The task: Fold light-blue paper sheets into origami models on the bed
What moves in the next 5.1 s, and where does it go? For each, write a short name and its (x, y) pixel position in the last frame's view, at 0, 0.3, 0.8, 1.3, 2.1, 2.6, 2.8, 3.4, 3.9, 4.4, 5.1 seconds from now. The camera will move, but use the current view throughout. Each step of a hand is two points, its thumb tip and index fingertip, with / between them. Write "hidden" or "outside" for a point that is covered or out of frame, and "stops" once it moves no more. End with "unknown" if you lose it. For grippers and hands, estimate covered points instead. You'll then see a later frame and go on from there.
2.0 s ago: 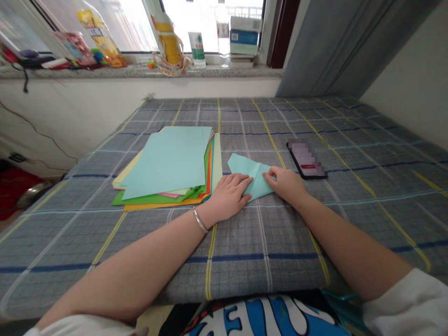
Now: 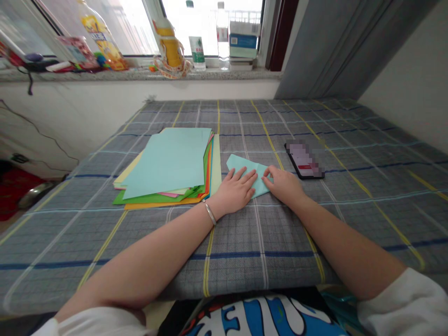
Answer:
left hand: (254, 190)/(258, 175) (254, 189)/(256, 173) (258, 192)/(260, 174) (259, 197)/(260, 174) (250, 198)/(258, 181) (252, 199)/(256, 181) (251, 198)/(256, 180) (249, 197)/(259, 183) (249, 196)/(259, 183) (255, 196)/(261, 184) (255, 197)/(262, 183)
right hand: (264, 177)/(266, 177) (264, 177)/(266, 177) (260, 182)/(261, 177) (256, 193)/(259, 178) (263, 191)/(260, 177) (255, 203)/(258, 205) (260, 200)/(263, 203) (265, 195)/(267, 199) (269, 195)/(269, 195) (269, 196)/(268, 196) (274, 197)/(277, 191)

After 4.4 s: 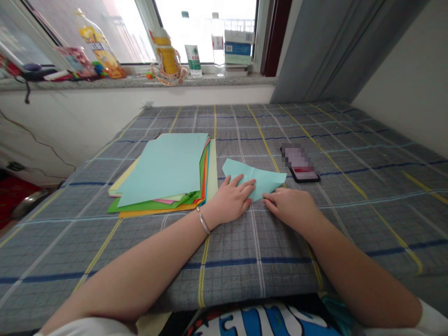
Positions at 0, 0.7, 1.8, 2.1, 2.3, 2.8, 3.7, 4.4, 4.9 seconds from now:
light-blue folded origami paper: (256, 179) (256, 178) (251, 179) (250, 180) (250, 178) (249, 179) (247, 178) (243, 170) (258, 172)
left hand: (252, 201)/(257, 189) (252, 202)/(259, 188) (233, 200)/(242, 205) (244, 209)/(243, 201) (246, 200)/(241, 199) (249, 198)/(245, 196) (236, 189)/(234, 187) (222, 177)/(220, 179) (246, 197)/(243, 196)
right hand: (265, 201)/(265, 200) (271, 201)/(273, 195) (257, 205)/(252, 201) (253, 198)/(256, 201) (253, 193)/(255, 197) (253, 194)/(252, 199) (266, 184)/(265, 189) (283, 176)/(281, 178) (259, 190)/(258, 191)

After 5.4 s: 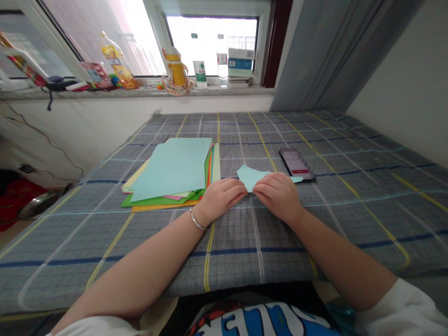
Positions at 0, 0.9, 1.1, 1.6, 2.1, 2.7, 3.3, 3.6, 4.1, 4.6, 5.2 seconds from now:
light-blue folded origami paper: (255, 177) (261, 177) (259, 177) (258, 177) (251, 180) (244, 163) (251, 193) (253, 196) (251, 186) (250, 186) (254, 196)
left hand: (247, 195)/(246, 194) (246, 198)/(243, 197) (250, 201)/(247, 197) (248, 196)/(243, 196) (242, 192)/(243, 194) (224, 175)/(223, 176) (220, 184)/(219, 185) (227, 182)/(229, 180) (246, 207)/(247, 184) (236, 190)/(240, 186) (236, 199)/(239, 196)
right hand: (253, 192)/(254, 194) (253, 193)/(255, 198) (251, 194)/(254, 199) (254, 191)/(256, 197) (255, 191)/(256, 194) (280, 173)/(272, 169) (267, 172)/(267, 166) (263, 183)/(264, 176) (266, 186)/(266, 177) (266, 179)/(265, 169) (271, 190)/(266, 189)

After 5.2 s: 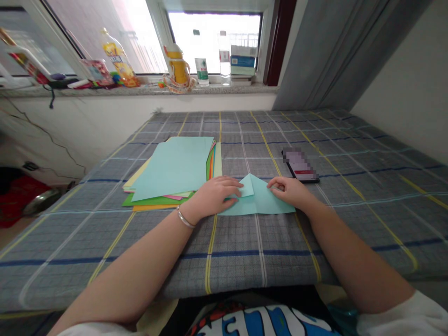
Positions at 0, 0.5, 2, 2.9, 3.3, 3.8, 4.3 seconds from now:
left hand: (238, 199)/(240, 197) (253, 212)/(253, 188) (248, 203)/(245, 203) (246, 204)/(246, 195) (246, 208)/(250, 201) (242, 205)/(239, 206) (239, 188)/(235, 189)
right hand: (273, 191)/(268, 190) (252, 197)/(247, 180) (269, 200)/(262, 199) (264, 206)/(257, 197) (264, 205)/(253, 204) (269, 202)/(266, 204) (268, 187)/(269, 190)

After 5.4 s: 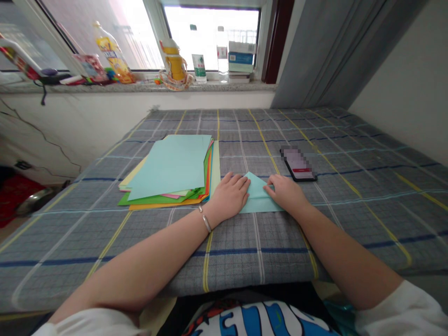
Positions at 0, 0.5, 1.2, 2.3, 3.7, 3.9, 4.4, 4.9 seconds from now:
light-blue folded origami paper: (256, 195) (264, 196) (265, 196) (265, 195) (256, 195) (257, 195) (253, 195) (253, 195)
left hand: (250, 194)/(252, 182) (255, 210)/(263, 192) (255, 211)/(264, 194) (258, 213)/(266, 196) (253, 197)/(254, 178) (253, 198)/(252, 175) (235, 198)/(229, 171) (222, 199)/(223, 174)
right hand: (266, 186)/(269, 188) (277, 187)/(282, 191) (282, 197)/(292, 200) (284, 195)/(289, 198) (256, 199)/(265, 193) (263, 198)/(270, 192) (274, 199)/(283, 191) (283, 199)/(293, 193)

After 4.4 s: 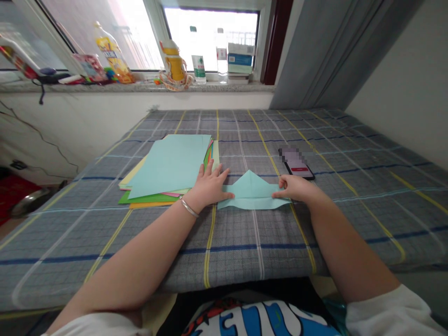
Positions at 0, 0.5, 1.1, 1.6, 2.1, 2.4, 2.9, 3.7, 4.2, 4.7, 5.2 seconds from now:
light-blue folded origami paper: (252, 193) (252, 193) (252, 193) (254, 192) (256, 183) (258, 182) (256, 185) (253, 186) (254, 184) (247, 184) (245, 184)
left hand: (235, 196)/(229, 170) (222, 198)/(223, 173) (220, 178)/(227, 174) (243, 197)/(246, 180) (225, 175)/(228, 178) (226, 175)/(227, 179) (225, 199)/(231, 198) (229, 202)/(234, 192) (236, 188)/(231, 188) (236, 188)/(233, 188) (234, 188)/(229, 187)
right hand: (273, 197)/(282, 190) (282, 197)/(291, 191) (287, 182)/(287, 189) (270, 186)/(277, 187) (277, 181)/(280, 182) (278, 178)/(282, 179) (281, 197)/(282, 195) (277, 198)/(276, 195) (271, 179)/(269, 177) (249, 182)/(251, 183) (248, 181)/(250, 180)

